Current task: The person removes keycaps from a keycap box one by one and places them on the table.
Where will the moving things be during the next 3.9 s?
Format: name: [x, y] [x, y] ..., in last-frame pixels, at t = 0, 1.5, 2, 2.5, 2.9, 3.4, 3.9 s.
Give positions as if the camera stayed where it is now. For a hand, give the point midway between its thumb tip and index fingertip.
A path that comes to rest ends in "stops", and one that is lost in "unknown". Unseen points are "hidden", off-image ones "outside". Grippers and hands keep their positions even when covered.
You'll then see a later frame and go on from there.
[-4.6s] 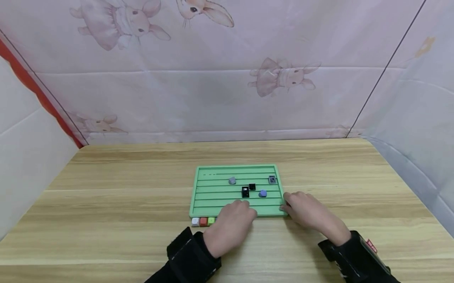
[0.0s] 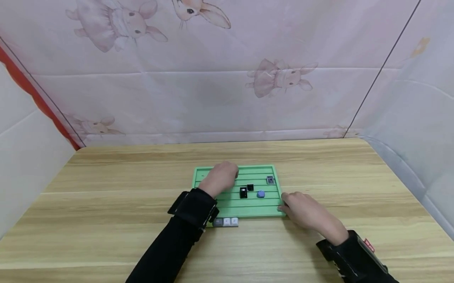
left hand: [229, 180] [228, 185] [225, 192] [225, 197] [226, 203] [227, 206] [226, 210]

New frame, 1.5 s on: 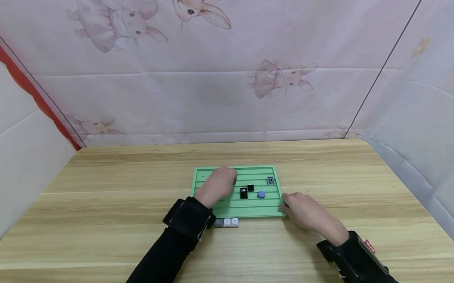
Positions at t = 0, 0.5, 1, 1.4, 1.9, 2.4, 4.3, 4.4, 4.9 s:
left hand: [228, 186] [226, 193] [225, 198] [226, 203] [227, 206] [227, 210] [250, 222] stops

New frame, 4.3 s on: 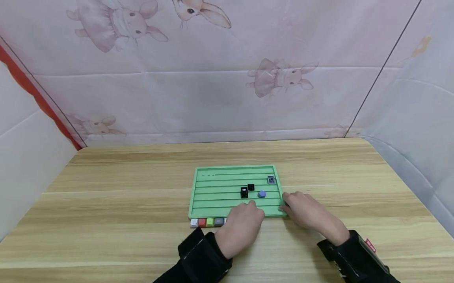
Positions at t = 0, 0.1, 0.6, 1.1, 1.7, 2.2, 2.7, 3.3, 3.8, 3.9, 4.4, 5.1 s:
left hand: [250, 221] [250, 221] [249, 220] [246, 218] [245, 216] [243, 215] [235, 216] [205, 203] [191, 200] [190, 201] stops

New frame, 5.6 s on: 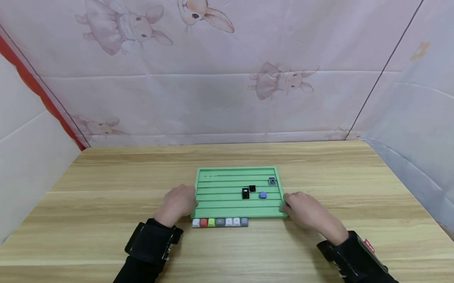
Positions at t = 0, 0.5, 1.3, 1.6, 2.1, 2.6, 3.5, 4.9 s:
right hand: [280, 209] [278, 202] [256, 191] [249, 191] [245, 192] [243, 194] [240, 196] [252, 194]

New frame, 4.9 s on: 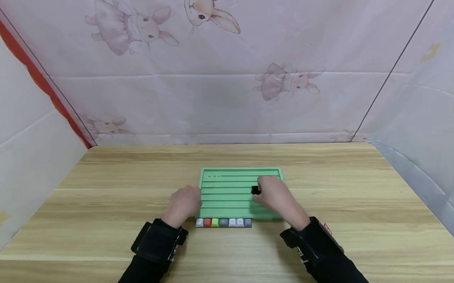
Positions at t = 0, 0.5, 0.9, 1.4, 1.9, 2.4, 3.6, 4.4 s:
wide black keycap: [256, 191] [261, 199] [262, 207] [262, 208] [262, 208] [263, 210] hidden [262, 222]
right hand: [256, 195] [260, 202] [262, 209] [261, 209] [259, 210] [262, 213] [255, 221] [263, 217]

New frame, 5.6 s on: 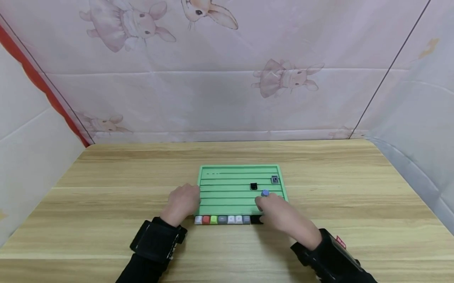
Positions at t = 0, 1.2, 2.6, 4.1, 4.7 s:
small black keycap: [253, 186] [253, 186] [258, 185] [271, 206] [272, 209]
right hand: [257, 215] [248, 183] [252, 187] [266, 210] [268, 213]

